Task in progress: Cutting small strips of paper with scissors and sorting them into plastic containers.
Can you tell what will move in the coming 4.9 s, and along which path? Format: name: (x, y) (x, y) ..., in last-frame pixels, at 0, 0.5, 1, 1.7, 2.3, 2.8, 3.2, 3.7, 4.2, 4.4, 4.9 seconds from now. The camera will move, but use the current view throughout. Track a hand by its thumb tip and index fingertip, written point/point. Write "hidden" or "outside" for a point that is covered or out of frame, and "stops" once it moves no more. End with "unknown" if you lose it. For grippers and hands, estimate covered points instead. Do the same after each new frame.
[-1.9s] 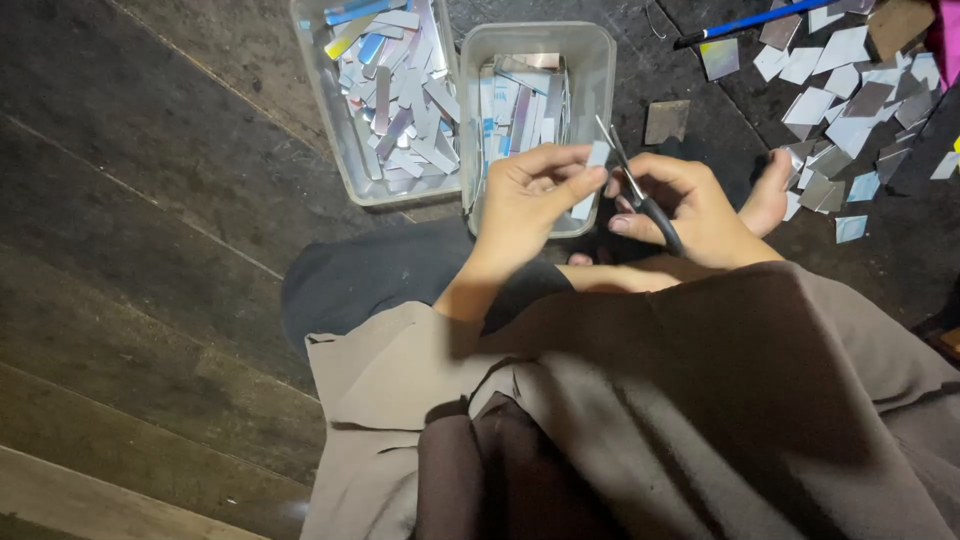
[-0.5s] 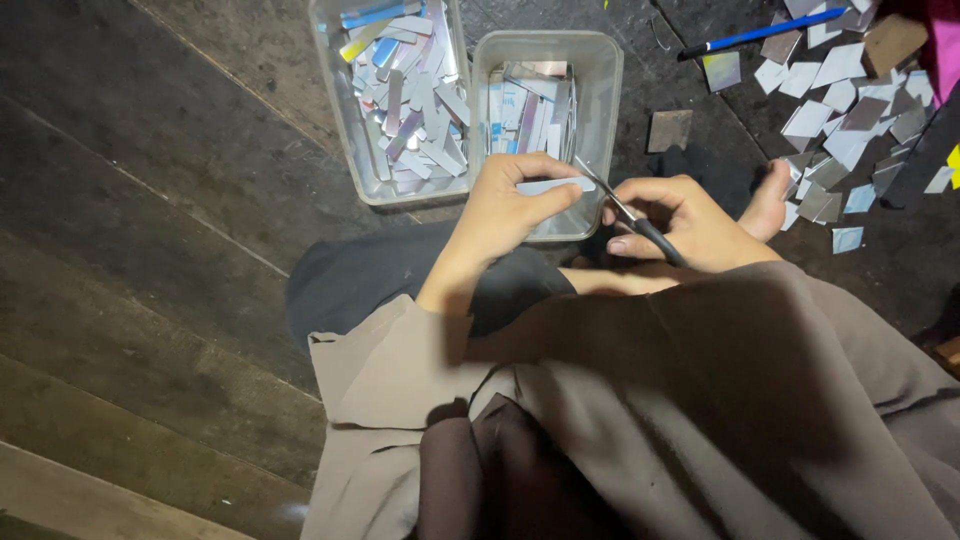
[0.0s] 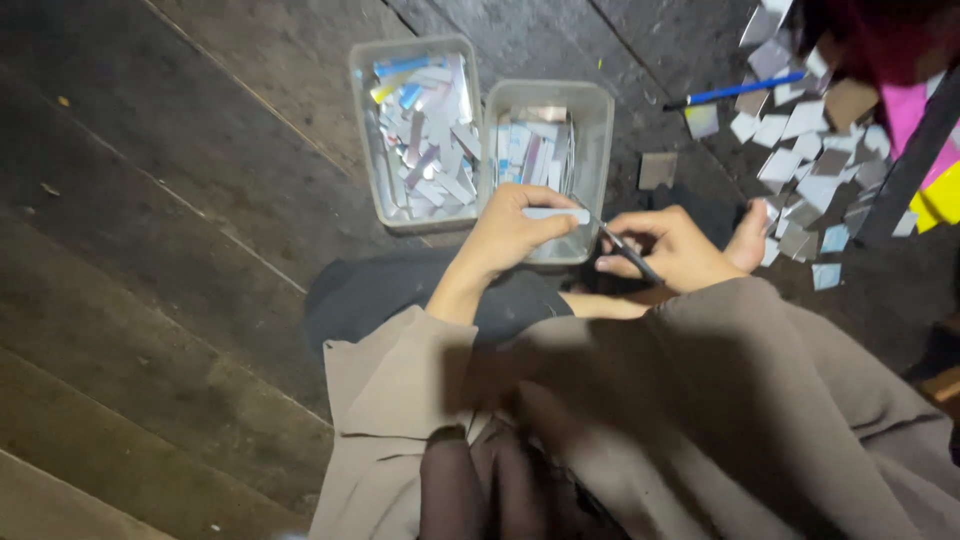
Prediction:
black-handled scissors: (619, 245) (629, 252) (615, 221) (626, 193) (628, 188) (621, 205) (621, 208) (620, 207) (626, 182) (631, 165) (635, 161)
pale grey paper strip: (555, 216) (533, 198) (557, 179) (577, 183) (558, 156) (553, 177) (551, 183) (550, 180) hidden hidden hidden
left hand: (571, 223)/(573, 211) (551, 205)/(531, 175) (563, 206)/(548, 171) (580, 199)/(574, 152) (555, 161)/(560, 143) (549, 181)/(569, 165) (545, 192)/(564, 179) (542, 189)/(562, 175) (413, 103)/(359, 57) (534, 136)/(540, 89) (546, 154)/(544, 116)
right hand: (603, 273)/(603, 254) (608, 272)/(611, 246) (594, 250)/(595, 222) (597, 227)/(597, 197) (597, 219)/(598, 197) (598, 238)/(594, 219) (604, 245)/(595, 222) (600, 241)/(590, 215) (599, 215)/(602, 183) (604, 194)/(608, 167) (607, 194)/(611, 166)

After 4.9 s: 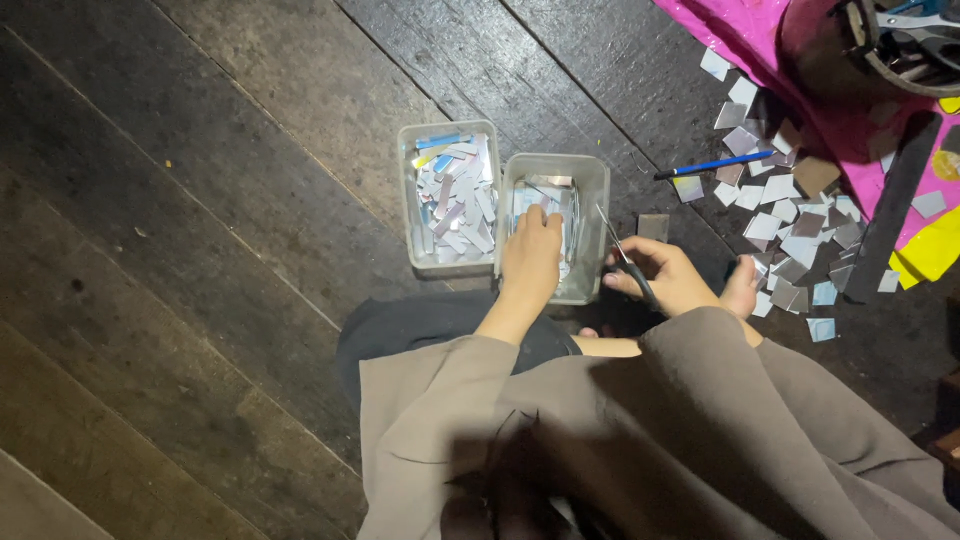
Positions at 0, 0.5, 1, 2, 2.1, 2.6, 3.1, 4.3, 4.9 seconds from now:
black-handled scissors: (626, 260) (624, 262) (625, 267) (623, 278) (622, 279) (618, 276) (616, 280) (622, 298) (616, 276)
blue and white paper strip: hidden hidden hidden (584, 267) (583, 268) (581, 267) (568, 261) (523, 232) (547, 226)
left hand: (556, 252)/(554, 224) (556, 261)/(552, 232) (555, 259)/(555, 234) (586, 268)/(580, 247) (586, 269)/(579, 246) (581, 267)/(576, 245) (573, 253)/(574, 243) (546, 228)/(536, 222) (549, 225)/(548, 219)
right hand: (604, 283)/(607, 262) (604, 286)/(605, 266) (602, 289)/(605, 268) (597, 298)/(595, 278) (596, 299)/(595, 278) (596, 298)/(594, 277) (597, 306)/(595, 288) (597, 316)/(597, 292) (593, 299)/(594, 276)

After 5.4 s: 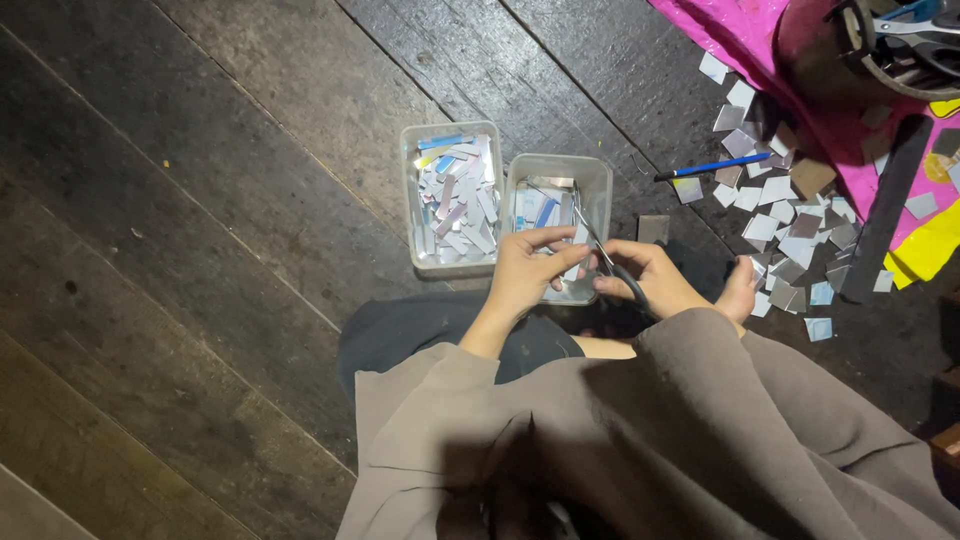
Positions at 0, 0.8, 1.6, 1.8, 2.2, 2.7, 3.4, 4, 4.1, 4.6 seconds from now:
black-handled scissors: (612, 264) (617, 273) (614, 279) (613, 278) (615, 271) (624, 254) (629, 252) (629, 252) (629, 254) (627, 265)
blue and white paper strip: (574, 252) (565, 260) (556, 253) (556, 252) (444, 202) stops
left hand: (584, 251)/(572, 232) (576, 250)/(574, 242) (575, 256)/(572, 251) (574, 257)/(572, 251) (455, 211)/(442, 182) (538, 250)/(546, 251) (547, 246)/(557, 232) (576, 228)/(572, 214) (585, 228)/(568, 214) (582, 227)/(576, 209)
right hand: (588, 286)/(589, 269) (603, 299)/(602, 283) (598, 305)/(594, 284) (600, 302)/(597, 285) (593, 292)/(595, 273) (601, 274)/(604, 253) (606, 269)/(610, 249) (606, 273)/(609, 251) (607, 276)/(610, 254) (600, 283)/(602, 259)

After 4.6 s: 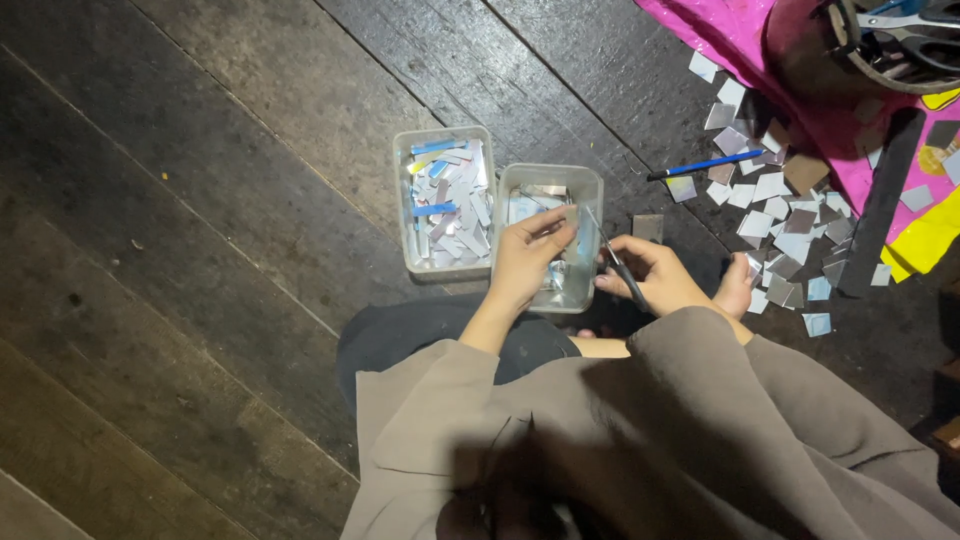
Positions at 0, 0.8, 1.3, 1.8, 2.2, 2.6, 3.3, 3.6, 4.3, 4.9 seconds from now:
grey-brown paper strip: (569, 220) (590, 258) (598, 268) (596, 270) (599, 270) (598, 269) (597, 263) (590, 261) (571, 263) (571, 268)
left hand: (574, 228)/(568, 211) (594, 259)/(570, 236) (596, 264)/(578, 235) (593, 262)/(580, 230) (595, 268)/(581, 232) (594, 267)/(581, 233) (597, 273)/(585, 234) (597, 267)/(583, 238) (575, 255)/(570, 241) (576, 261)/(573, 247)
right hand: (593, 285)/(595, 260) (595, 269)/(609, 247) (594, 272)/(611, 255) (610, 264)/(625, 246) (594, 271)/(604, 254) (599, 272)/(605, 250) (591, 280)/(609, 248) (613, 259)/(634, 236) (596, 297)/(590, 274) (592, 298)/(590, 274)

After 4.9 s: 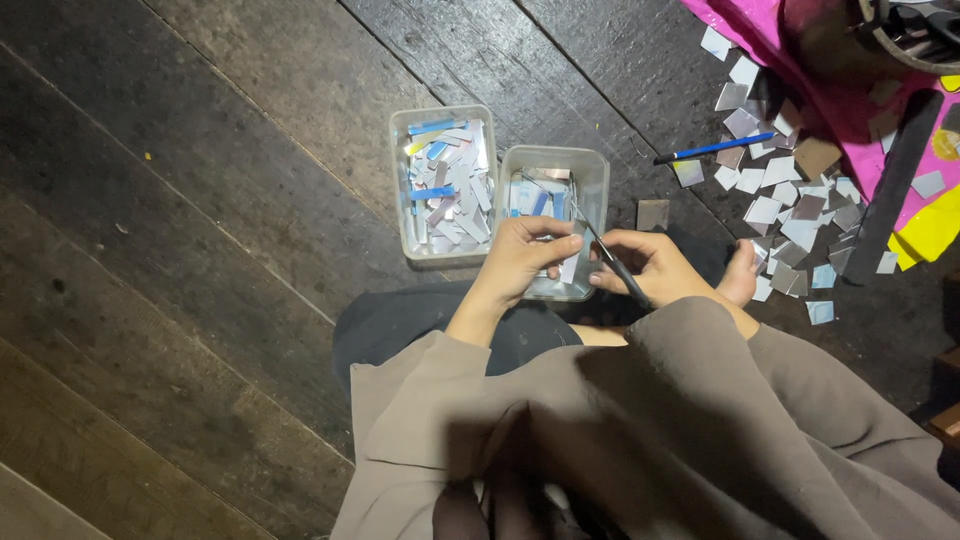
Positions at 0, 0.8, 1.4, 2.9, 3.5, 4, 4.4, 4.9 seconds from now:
grey-brown paper strip: (571, 253) (555, 250) (549, 242) (549, 222) (549, 222) (544, 204) (569, 224) (571, 241)
left hand: (577, 247)/(573, 232) (575, 251)/(572, 242) (569, 250)/(561, 231) (566, 219)/(554, 225) (563, 218)/(552, 226) (556, 213)/(553, 198) (568, 219)/(566, 210) (578, 234)/(573, 217)

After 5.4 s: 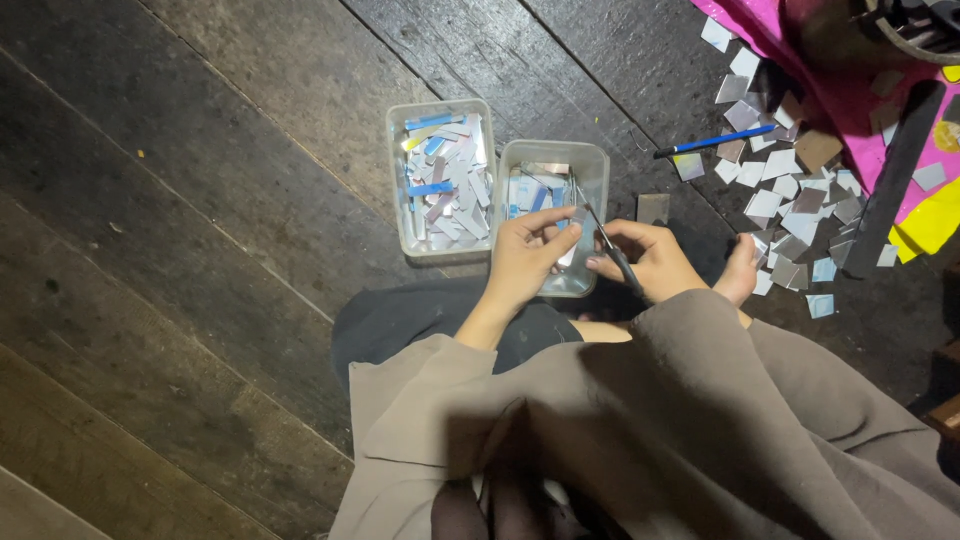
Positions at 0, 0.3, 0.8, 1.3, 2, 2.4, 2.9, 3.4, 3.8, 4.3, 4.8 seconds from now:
black-handled scissors: (610, 247) (612, 259) (607, 267) (623, 250) (628, 240) (628, 236) (611, 237) (637, 230) (620, 239) (625, 235) (629, 229)
grey-brown paper strip: (570, 237) (555, 232) (544, 240) (498, 225) (438, 205) stops
blue paper strip: (537, 199) (537, 199) (537, 199) (537, 199) (553, 202) (560, 204) (577, 222) (576, 233) (582, 236) (588, 231) (593, 229)
left hand: (577, 231)/(572, 214) (563, 232)/(569, 219) (557, 247)/(566, 235) (485, 205)/(483, 191) (544, 228)/(552, 186) (566, 208)/(567, 198) (576, 217)/(564, 194) (583, 224)/(570, 204) (583, 232)/(579, 215) (590, 233)/(562, 194) (589, 238)/(569, 199)
right hand: (591, 266)/(594, 248) (592, 284)/(592, 268) (593, 293)/(588, 277) (604, 273)/(607, 252) (611, 260)/(613, 242) (611, 257)/(613, 241) (584, 253)/(600, 226) (604, 238)/(628, 201) (593, 251)/(609, 217) (595, 246)/(616, 216) (591, 241)/(615, 211)

